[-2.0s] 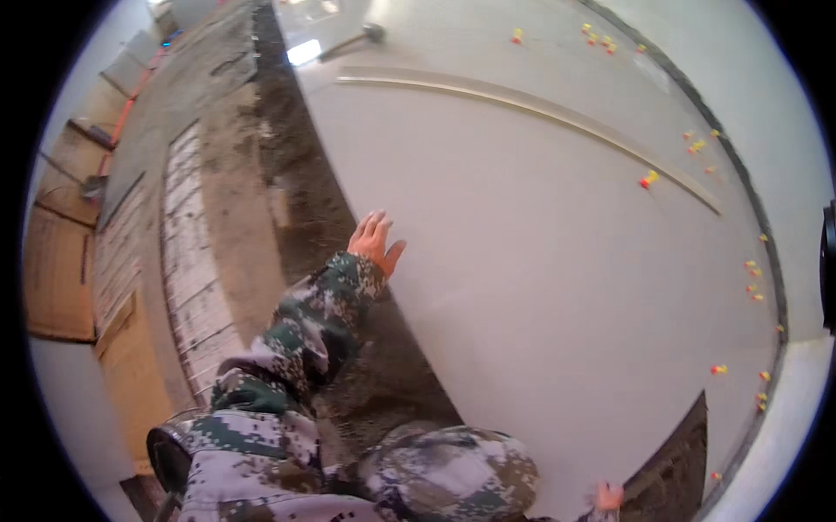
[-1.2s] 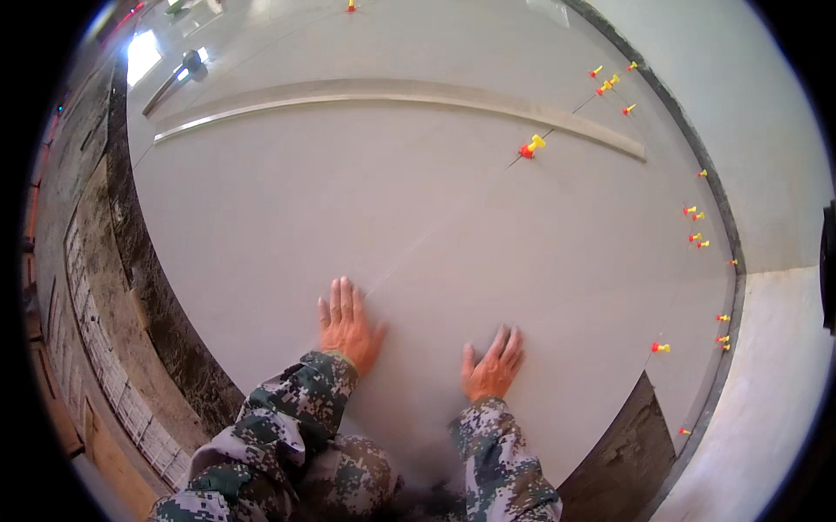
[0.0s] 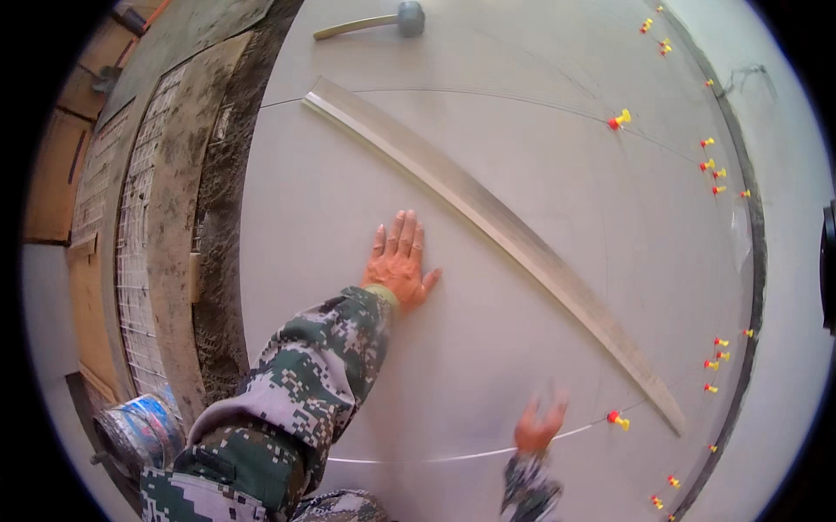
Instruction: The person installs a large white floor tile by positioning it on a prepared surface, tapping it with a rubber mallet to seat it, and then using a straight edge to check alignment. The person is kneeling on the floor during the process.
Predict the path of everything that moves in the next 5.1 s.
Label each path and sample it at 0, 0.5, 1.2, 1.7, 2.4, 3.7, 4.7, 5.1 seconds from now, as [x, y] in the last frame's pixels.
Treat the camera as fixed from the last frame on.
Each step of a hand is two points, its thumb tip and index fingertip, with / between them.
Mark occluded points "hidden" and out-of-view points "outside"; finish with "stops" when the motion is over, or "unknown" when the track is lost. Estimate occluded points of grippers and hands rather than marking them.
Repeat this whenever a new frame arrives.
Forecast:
rubber mallet with wooden handle: [385, 21] [385, 21] [385, 21] [401, 24] [487, 92] outside [494, 512] [478, 514]
left hand: [435, 268]/[417, 222] [456, 300]/[441, 250] [465, 310]/[453, 264] [464, 315]/[455, 270] [459, 313]/[450, 264] [434, 322]/[431, 278] [464, 420]/[475, 387] [453, 423]/[467, 395]
right hand: [539, 394]/[556, 382] [492, 174]/[504, 159] [430, 72]/[443, 43] [413, 63]/[427, 35] [484, 95]/[504, 93] [457, 521]/outside [482, 495]/[469, 494] [473, 503]/[460, 502]

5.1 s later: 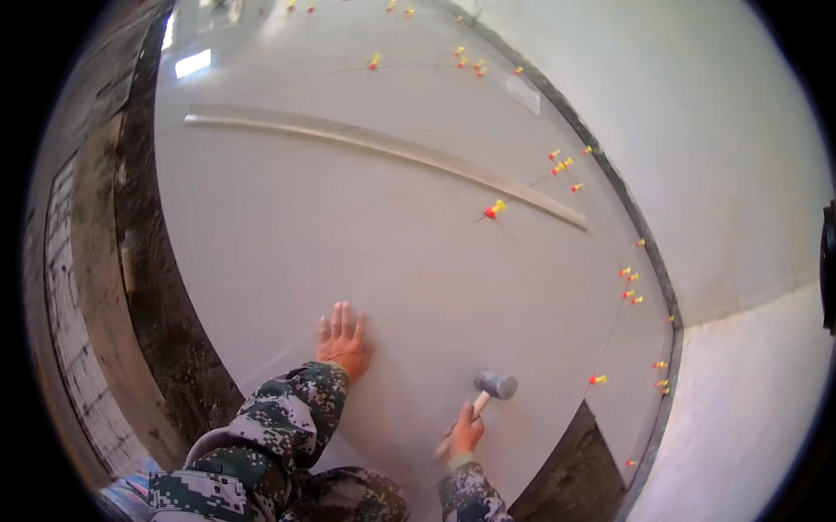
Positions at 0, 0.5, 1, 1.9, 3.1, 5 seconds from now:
rubber mallet with wooden handle: [481, 402] [515, 351] [508, 361] [470, 439] [431, 391] [471, 486]
left hand: [374, 345]/[361, 312] [384, 350]/[372, 317] [378, 353]/[366, 320] [348, 468]/[352, 421] [326, 471]/[337, 429] [325, 421]/[290, 387]
right hand: [471, 403]/[462, 414] [511, 354]/[497, 364] [502, 371]/[490, 385] [464, 443]/[460, 454] [433, 412]/[432, 421] [448, 486]/[436, 488]

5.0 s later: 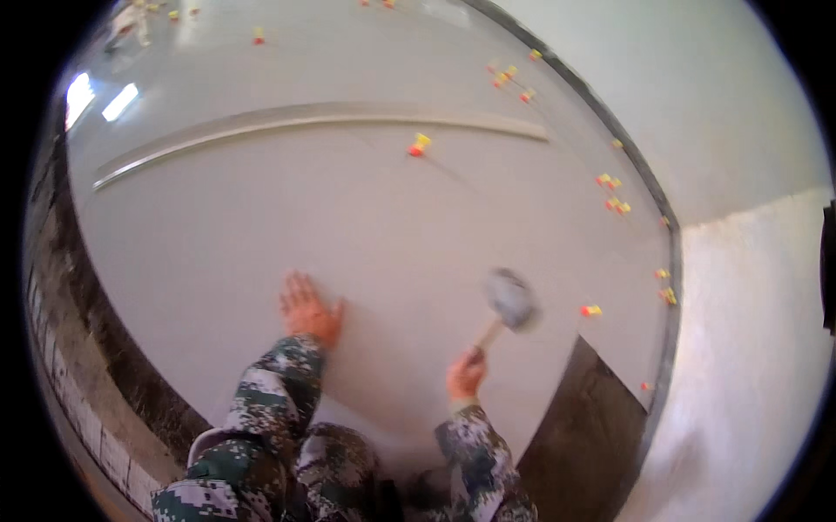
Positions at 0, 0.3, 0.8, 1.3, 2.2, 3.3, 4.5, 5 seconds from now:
rubber mallet with wooden handle: [494, 329] [541, 376] [530, 388] [558, 395] [463, 299] [531, 379] [430, 366] [422, 321]
left hand: [336, 302]/[298, 275] [327, 304]/[290, 277] [317, 308]/[281, 282] [322, 310]/[286, 283] [332, 315]/[293, 289] [332, 313]/[296, 285] [312, 338]/[275, 321] [318, 338]/[281, 319]
right hand: [474, 344]/[464, 354] [516, 385]/[501, 396] [521, 411]/[506, 425] [536, 404]/[518, 414] [437, 344]/[432, 358] [519, 400]/[507, 409] [422, 383]/[425, 392] [428, 363]/[430, 371]

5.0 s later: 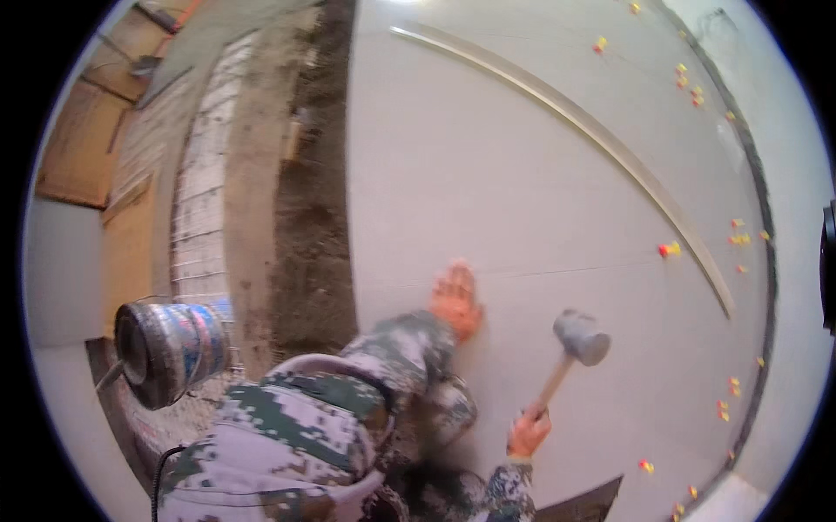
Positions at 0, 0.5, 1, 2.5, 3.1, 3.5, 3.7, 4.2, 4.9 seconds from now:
rubber mallet with wooden handle: [562, 369] [601, 414] [624, 392] [548, 410] [561, 416] [523, 375] [560, 406] [517, 454] [512, 478]
left hand: [482, 308]/[470, 269] [475, 304]/[464, 265] [467, 301]/[455, 262] [461, 299]/[457, 257] [415, 319]/[439, 269] [416, 314]/[441, 265] [411, 314]/[439, 264] [409, 296]/[441, 254] [411, 286]/[441, 245]
right hand: [535, 401]/[528, 406] [570, 410]/[553, 414] [587, 412]/[567, 418] [516, 429]/[498, 437] [527, 413]/[518, 415] [505, 394]/[499, 401] [519, 417]/[505, 423] [494, 465]/[481, 468] [491, 490]/[476, 490]

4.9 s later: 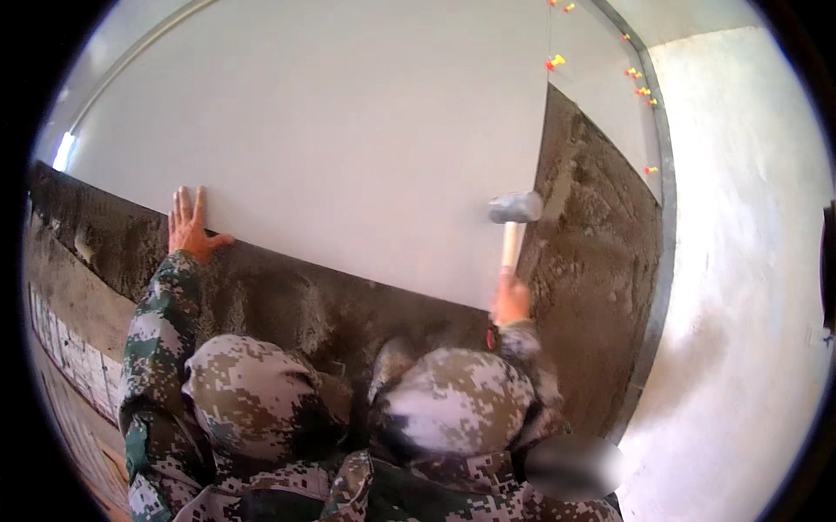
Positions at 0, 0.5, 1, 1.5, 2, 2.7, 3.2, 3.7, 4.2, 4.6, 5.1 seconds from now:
rubber mallet with wooden handle: [512, 238] [473, 199] [420, 177] [384, 91] outside [493, 8] [517, 54] [567, 66] outside outside outside
left hand: [226, 234]/[200, 180] [215, 238]/[195, 187] [236, 233]/[209, 179] [258, 229]/[219, 178] [261, 229]/[219, 176] [257, 232]/[218, 172] [244, 241]/[206, 180] [252, 234]/[217, 171] [252, 234]/[212, 177] [260, 231]/[219, 179] [265, 218]/[225, 166]
right hand: [512, 269]/[504, 286] [457, 248]/[446, 263] [405, 213]/[409, 218] [406, 128]/[412, 148] [425, 37]/[418, 55] [470, 37]/[461, 54] [513, 83]/[505, 104] [535, 84]/[525, 98] [430, 28]/[426, 50] [403, 4]/[399, 26] [385, 23]/[392, 38]

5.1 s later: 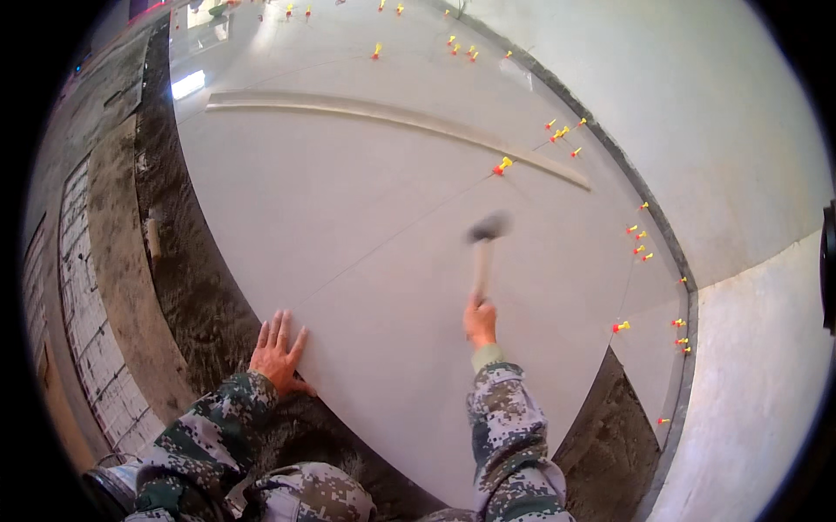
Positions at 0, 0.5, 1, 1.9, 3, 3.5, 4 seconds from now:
rubber mallet with wooden handle: [483, 254] [469, 261] [421, 311] [520, 247] [507, 272] [479, 259] [459, 340]
left hand: [314, 394]/[302, 330] [306, 398]/[292, 335] [308, 396]/[295, 331] [297, 400]/[283, 339] [357, 312]/[333, 274] unknown
right hand: [481, 286]/[479, 299] [455, 316]/[448, 337] [434, 353]/[438, 370] [503, 294]/[491, 312] [495, 298]/[492, 313] [476, 303]/[468, 322] [464, 375]/[465, 387]

